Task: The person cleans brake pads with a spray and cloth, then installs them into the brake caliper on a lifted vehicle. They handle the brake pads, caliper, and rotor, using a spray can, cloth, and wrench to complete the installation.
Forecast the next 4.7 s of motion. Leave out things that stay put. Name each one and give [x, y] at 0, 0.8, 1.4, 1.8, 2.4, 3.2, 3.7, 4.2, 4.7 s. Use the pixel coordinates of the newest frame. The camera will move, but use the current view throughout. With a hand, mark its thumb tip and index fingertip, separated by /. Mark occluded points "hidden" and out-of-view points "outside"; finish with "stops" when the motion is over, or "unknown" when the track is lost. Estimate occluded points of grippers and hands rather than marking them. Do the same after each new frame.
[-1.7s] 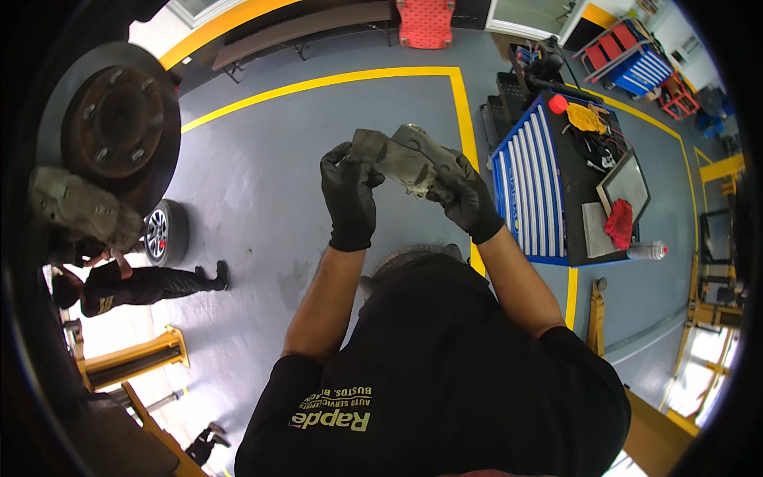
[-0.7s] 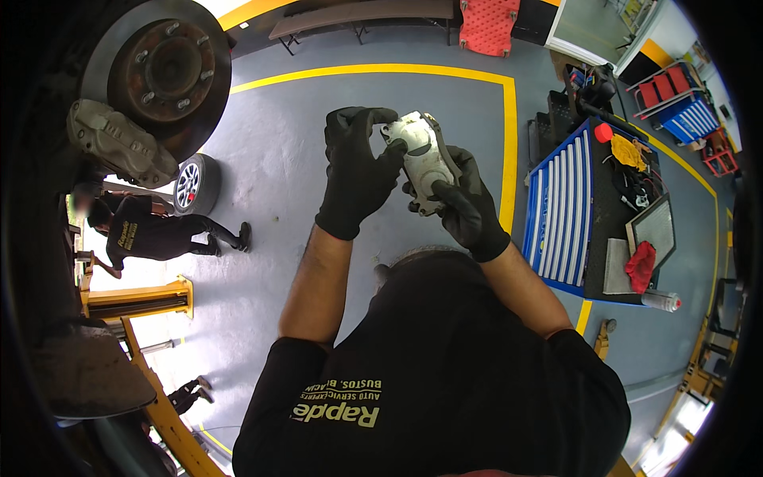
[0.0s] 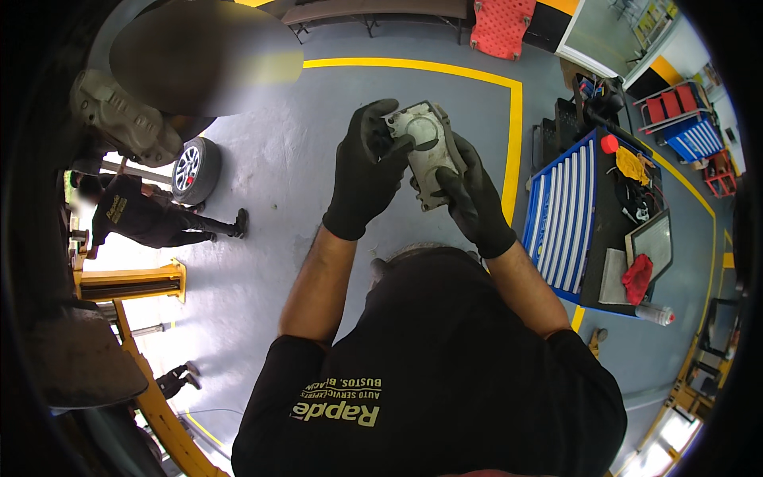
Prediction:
grey brake pad with metal shim: [428, 154] [169, 214] [91, 168] [90, 169] [98, 162] [89, 166] [88, 163] [81, 168] [71, 165]
left hand: [408, 141]/[392, 109] [188, 224]/[179, 215] [108, 157]/[103, 154] [112, 162]/[106, 161] [115, 155]/[103, 147] [117, 151]/[82, 137] [114, 149]/[84, 135] [110, 151]/[77, 142] [107, 151]/[80, 148]
right hand: [444, 167]/[439, 136] [231, 214]/[208, 145] [457, 228]/[460, 219] [500, 271]/[505, 269] [480, 228]/[481, 229] [316, 119]/[306, 97] [97, 87]/[80, 70] [90, 91]/[75, 64] [97, 100]/[78, 75]

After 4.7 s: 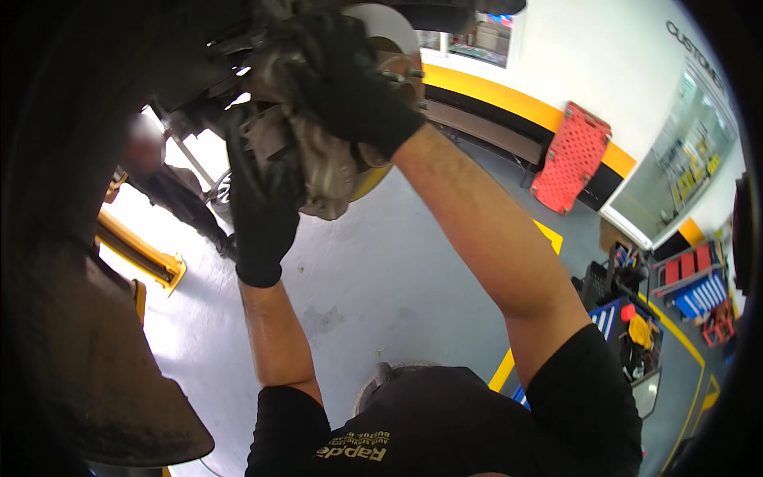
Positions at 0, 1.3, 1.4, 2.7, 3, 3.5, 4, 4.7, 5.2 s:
grey brake pad with metal shim: [273, 145] [530, 331] [536, 336] [611, 376] stops
blue socket drawer with silver handle: hidden [587, 376] [587, 376] [587, 376] [578, 371] [571, 371] [583, 371] hidden hidden
blue wrench drawer with silver handle: hidden [580, 375] [580, 375] [580, 375] [580, 373] [579, 371] [578, 370] [555, 360] [572, 360]
left hand: [289, 158]/[244, 116] [522, 326]/[512, 290] [532, 335]/[525, 301] [565, 398]/[560, 406] [554, 400]/[550, 407] [549, 389]/[542, 394] [574, 387]/[568, 392] [551, 343]/[550, 339] [576, 345]/[575, 342]
right hand: [292, 85]/[291, 34] [524, 337]/[518, 327] [531, 345]/[526, 335] [600, 394]/[614, 388] [572, 415]/[588, 407] stops

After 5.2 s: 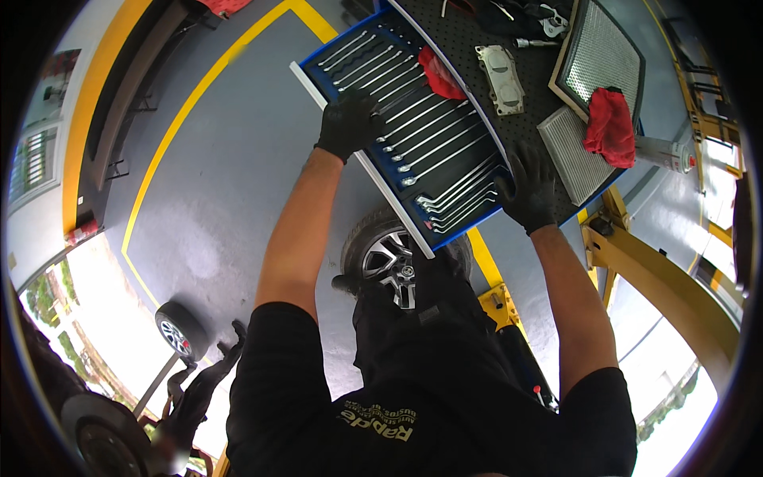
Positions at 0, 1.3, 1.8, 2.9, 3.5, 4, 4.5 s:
silver combination wrench: [405, 101] outside outside outside outside outside [221, 449]
left hand: [379, 111]/[371, 109] outside outside outside outside outside [220, 448]/[211, 439]
right hand: [502, 182]/[512, 149] outside outside outside outside outside [232, 438]/[226, 432]

